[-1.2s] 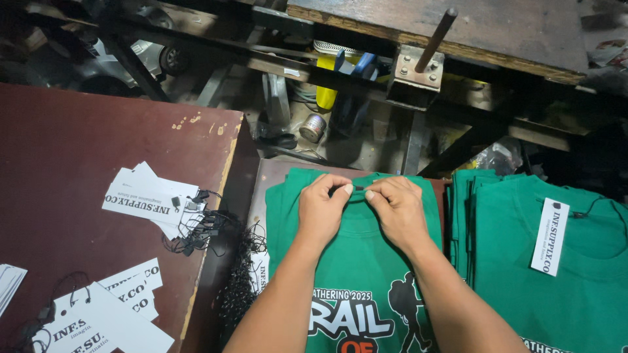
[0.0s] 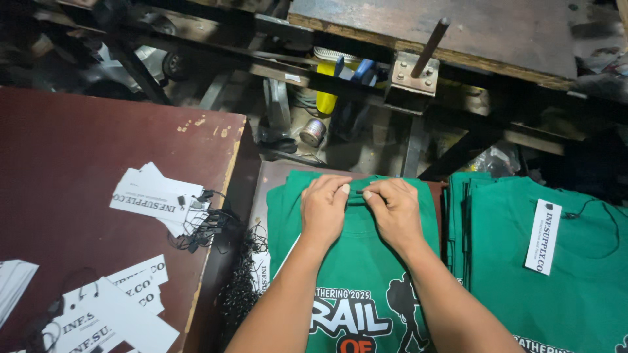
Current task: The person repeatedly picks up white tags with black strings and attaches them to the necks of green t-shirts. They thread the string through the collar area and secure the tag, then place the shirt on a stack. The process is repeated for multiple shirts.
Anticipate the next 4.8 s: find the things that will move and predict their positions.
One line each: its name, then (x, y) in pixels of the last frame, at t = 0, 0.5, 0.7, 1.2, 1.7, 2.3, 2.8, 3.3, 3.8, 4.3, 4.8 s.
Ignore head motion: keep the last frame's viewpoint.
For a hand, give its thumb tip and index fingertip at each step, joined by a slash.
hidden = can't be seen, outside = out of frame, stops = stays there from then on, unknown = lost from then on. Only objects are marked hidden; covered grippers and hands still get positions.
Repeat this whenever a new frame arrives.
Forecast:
green printed t-shirt: (355, 275) (360, 275) (362, 274) (365, 271) (359, 274) (359, 274) (359, 274) (359, 274) (356, 274) (358, 261) (379, 263)
white tag with black string: (287, 255) (304, 241) (310, 236) (324, 224) (338, 211) (343, 222) (343, 222) (343, 222) (343, 222) (343, 223) (366, 225)
left hand: (345, 188)/(352, 181) (351, 193)/(351, 188) (352, 188)/(349, 191) (367, 176)/(359, 175) (340, 154)/(338, 155) (411, 293)/(397, 275) outside/(423, 339) (405, 345)/(412, 330) (407, 347)/(407, 332) (352, 350)/(367, 314) (346, 346)/(379, 322)
right hand: (366, 192)/(365, 196) (391, 184)/(388, 183) (396, 186)/(395, 187) (431, 195)/(435, 193) (445, 193)/(451, 193) (469, 200)/(476, 203) (466, 231)/(472, 227) (461, 286)/(468, 271) (487, 265)/(462, 231) (406, 232)/(420, 197) (444, 236)/(458, 190)

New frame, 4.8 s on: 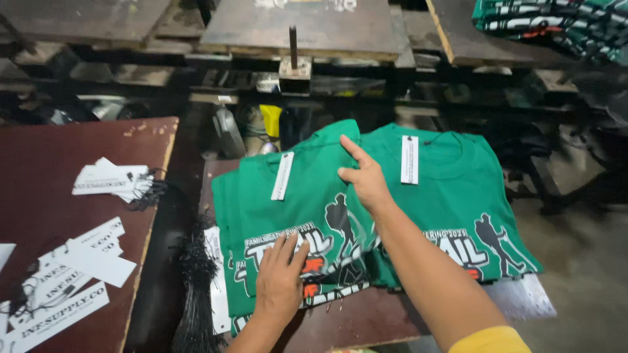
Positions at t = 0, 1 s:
green printed t-shirt: (306, 211) (448, 204)
white tag with black string: (283, 176) (401, 156)
left hand: (287, 276)/(305, 245) (446, 268)/(460, 250)
right hand: (340, 172)/(343, 139) (495, 184)/(498, 155)

